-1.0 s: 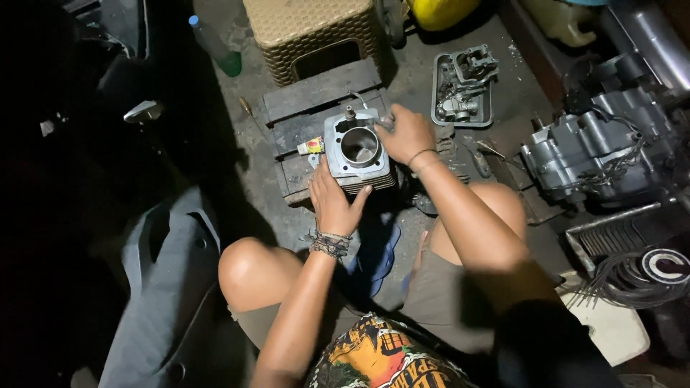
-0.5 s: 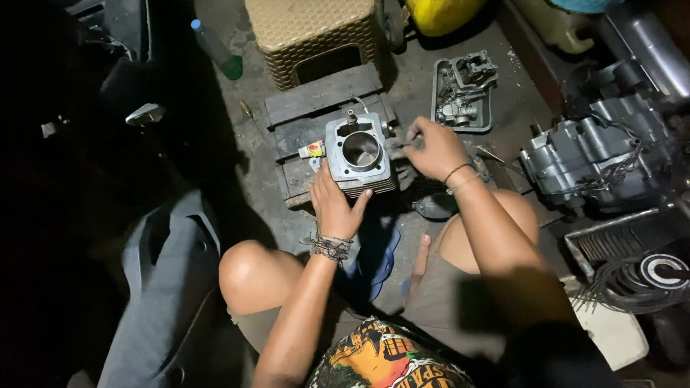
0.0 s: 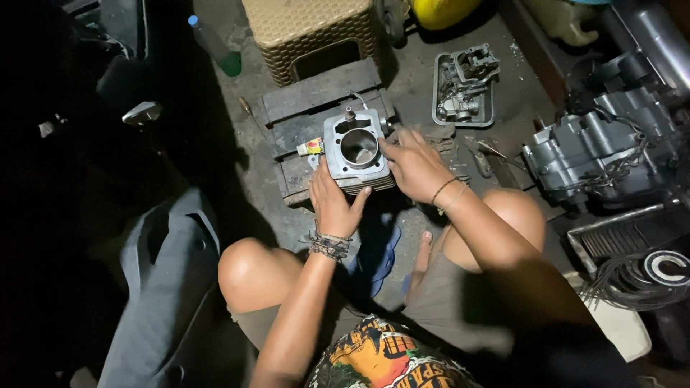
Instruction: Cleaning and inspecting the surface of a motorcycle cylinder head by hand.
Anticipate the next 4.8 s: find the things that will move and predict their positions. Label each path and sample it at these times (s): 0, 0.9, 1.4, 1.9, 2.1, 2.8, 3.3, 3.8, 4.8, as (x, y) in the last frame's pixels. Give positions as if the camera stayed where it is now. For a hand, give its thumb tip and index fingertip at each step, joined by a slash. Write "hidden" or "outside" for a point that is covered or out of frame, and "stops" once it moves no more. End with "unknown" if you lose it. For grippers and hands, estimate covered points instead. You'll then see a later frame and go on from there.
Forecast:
small gray piece of sandpaper: (390, 138) (389, 135) (369, 113) (370, 114) (372, 119) (369, 114) (372, 115) (371, 111) (362, 111)
right hand: (392, 163)/(381, 146) (388, 150)/(387, 140) (372, 121)/(375, 115) (369, 122)/(372, 117) (372, 129)/(375, 122) (379, 120)/(370, 114) (377, 120)/(375, 118) (373, 120)/(376, 116) (367, 118)/(372, 115)

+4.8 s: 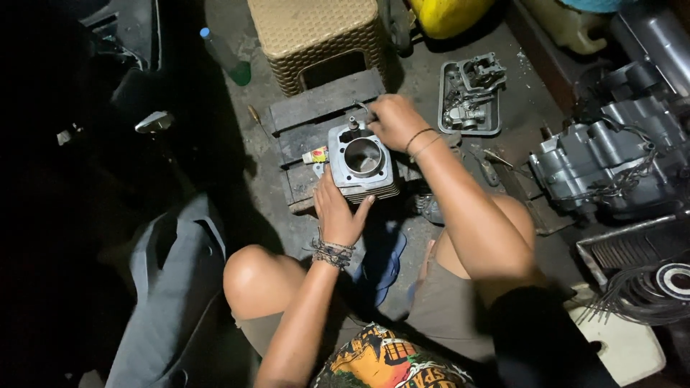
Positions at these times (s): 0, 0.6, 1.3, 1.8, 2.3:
small gray piece of sandpaper: (369, 120) (367, 117) (364, 119) (378, 113) (386, 134)
right hand: (373, 127)/(378, 124) (370, 125)/(374, 119) (369, 126)/(371, 123) (376, 119)/(379, 116) (388, 140)/(395, 140)

